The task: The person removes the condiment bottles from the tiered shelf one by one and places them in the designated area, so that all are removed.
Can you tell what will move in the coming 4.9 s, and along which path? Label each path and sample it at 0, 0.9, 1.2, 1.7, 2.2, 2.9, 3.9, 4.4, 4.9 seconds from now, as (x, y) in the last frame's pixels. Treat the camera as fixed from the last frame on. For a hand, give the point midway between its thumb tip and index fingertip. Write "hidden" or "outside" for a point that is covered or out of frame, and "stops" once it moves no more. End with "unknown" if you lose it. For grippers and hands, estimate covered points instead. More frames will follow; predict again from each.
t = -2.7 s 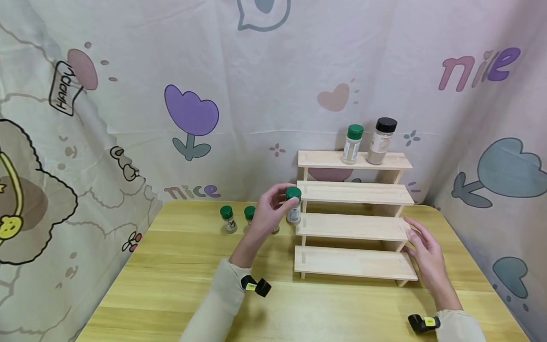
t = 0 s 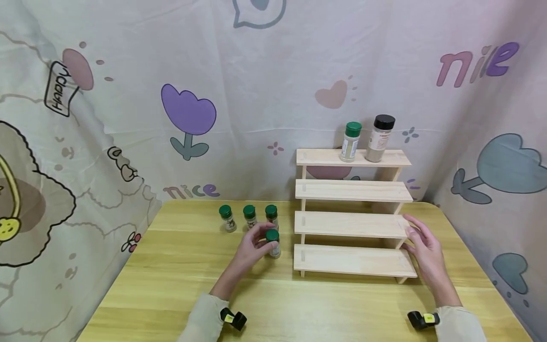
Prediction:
small green-capped spice bottle: (350, 141) (350, 141) (350, 141) (350, 141) (350, 141) (350, 142) (345, 146) (329, 164) (311, 178)
left hand: (270, 236) (290, 198) (305, 182) (327, 158) (341, 137) (351, 124) (349, 130) (332, 148) (313, 164)

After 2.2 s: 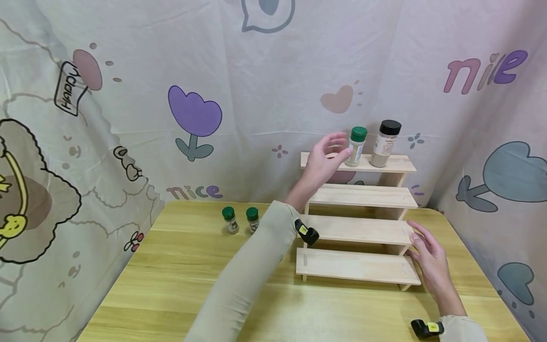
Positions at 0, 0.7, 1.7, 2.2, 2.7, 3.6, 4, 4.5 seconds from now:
small green-capped spice bottle: (356, 146) (355, 146) (350, 150) (334, 167) (316, 182) (275, 208) (260, 217) (255, 232)
left hand: (346, 141) (356, 128) (354, 134) (338, 152) (318, 168) (271, 195) (256, 208) (250, 223)

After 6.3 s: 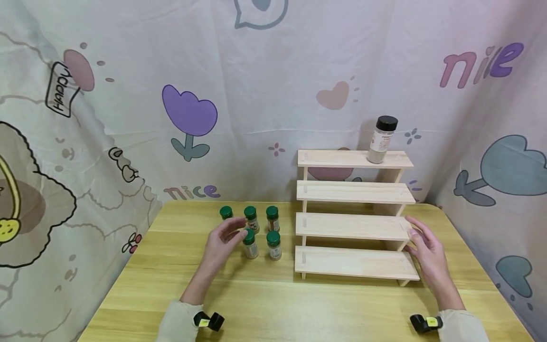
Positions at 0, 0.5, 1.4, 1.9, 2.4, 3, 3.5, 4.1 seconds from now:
left hand: (239, 227) (266, 209) (320, 177) (345, 157) (358, 142) (374, 129) (383, 122) (385, 123)

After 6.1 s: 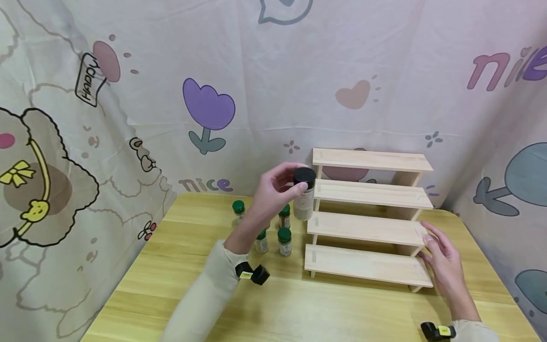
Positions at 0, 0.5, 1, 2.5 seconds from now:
large black-capped spice bottle: (303, 194) (270, 205) (242, 216) (235, 234)
left hand: (301, 177) (262, 191) (232, 205) (226, 227)

